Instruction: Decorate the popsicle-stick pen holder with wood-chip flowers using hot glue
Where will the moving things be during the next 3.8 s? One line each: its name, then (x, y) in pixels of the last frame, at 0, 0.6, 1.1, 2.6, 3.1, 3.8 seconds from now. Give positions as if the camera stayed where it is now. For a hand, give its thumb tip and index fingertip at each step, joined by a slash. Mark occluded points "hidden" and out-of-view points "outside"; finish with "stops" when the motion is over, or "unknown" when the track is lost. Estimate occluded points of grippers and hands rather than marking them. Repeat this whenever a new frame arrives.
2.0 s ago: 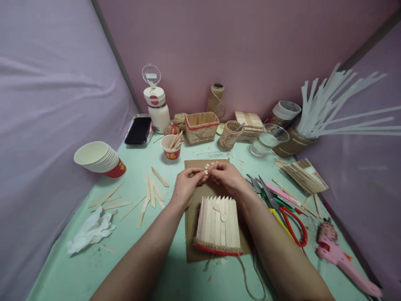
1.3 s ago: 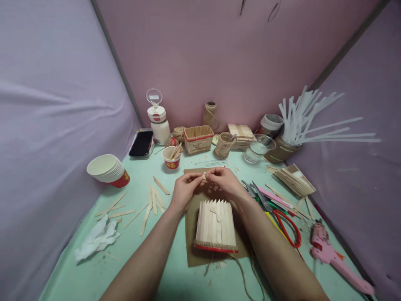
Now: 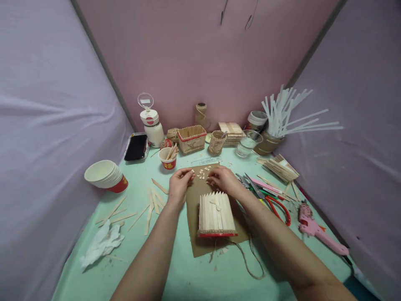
small wood-chip flower: (193, 172) (192, 172) (199, 173) stops
right hand: (211, 178)/(209, 180) (200, 175)/(202, 180) (201, 170)/(204, 175) (202, 172)/(205, 176) (202, 173)/(203, 176) (205, 169)/(206, 174)

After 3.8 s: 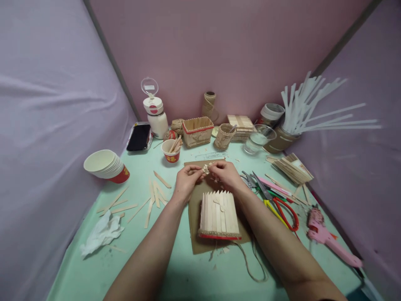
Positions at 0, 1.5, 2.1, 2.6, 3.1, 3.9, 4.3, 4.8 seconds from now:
pink hot glue gun: (325, 237) (322, 226) (338, 237) (320, 233) (326, 236) (334, 242) (341, 247) (347, 251)
small wood-chip flower: (206, 169) (247, 176) (250, 182) (251, 185) stops
left hand: (205, 168)/(200, 168) (251, 171)/(242, 166) (256, 180)/(242, 171) (257, 184)/(244, 176) (257, 184)/(245, 177) stops
right hand: (210, 164)/(211, 169) (324, 237)/(325, 227) (337, 245)/(302, 229) (318, 242)/(280, 226) (320, 240)/(281, 227) (321, 241)/(282, 228) (321, 242)/(282, 233) (321, 242)/(285, 236)

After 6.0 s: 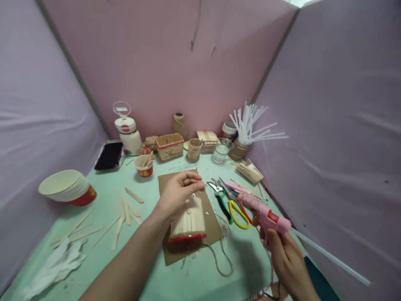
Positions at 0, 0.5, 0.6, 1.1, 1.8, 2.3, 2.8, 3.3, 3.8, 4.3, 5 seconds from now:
pink hot glue gun: (268, 217) (274, 228) (274, 226) (269, 223) stops
small wood-chip flower: (204, 186) (197, 179) (198, 178) (195, 178) (186, 172) (181, 169) stops
small wood-chip petal: (207, 213) (207, 213) (207, 213) (207, 213) (190, 171) (184, 169) stops
left hand: (206, 184)/(200, 180) (199, 177)/(193, 173) (199, 177)/(192, 173) (197, 176)/(191, 172) (187, 172)/(181, 169) (182, 168)/(175, 166) stops
right hand: (267, 226)/(258, 227) (280, 234)/(279, 227) (274, 226)/(273, 220) (210, 211)/(209, 215) (191, 168)/(191, 172) (184, 165)/(184, 169) (181, 167)/(182, 171) (181, 167)/(182, 171) (181, 167)/(183, 172) (181, 167)/(183, 171) (182, 164)/(183, 168)

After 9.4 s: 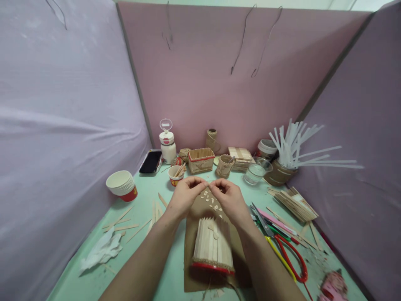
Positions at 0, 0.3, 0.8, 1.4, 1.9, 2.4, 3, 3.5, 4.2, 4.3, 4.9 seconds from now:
pink hot glue gun: (334, 290) (334, 290) (334, 290) (334, 290) (334, 290) (334, 290) (334, 290) (334, 290) (334, 290) (334, 290) outside
left hand: (208, 182)/(208, 185) (209, 181)/(208, 184) (210, 180)/(209, 183) (211, 181)/(210, 184) (211, 180)/(208, 176) (212, 183)/(204, 175) (211, 181)/(204, 173) (210, 181)/(203, 173) (208, 182)/(209, 184) stops
right hand: (209, 184)/(210, 189) (210, 182)/(210, 186) (211, 181)/(217, 180) (212, 181)/(222, 178) (214, 180)/(225, 177) (212, 182)/(222, 178) (213, 181)/(223, 177) (213, 180)/(222, 178) (213, 181)/(223, 179) (212, 182)/(222, 179) (283, 233)/(285, 233)

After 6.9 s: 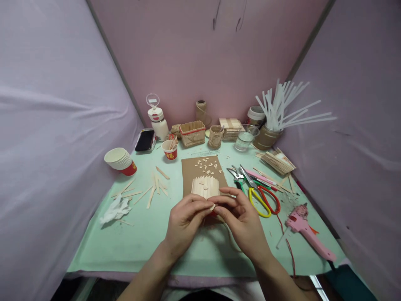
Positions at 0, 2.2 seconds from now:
small wood-chip flower: (212, 207) (199, 184)
left hand: (209, 210)/(216, 206) (195, 187)/(199, 184)

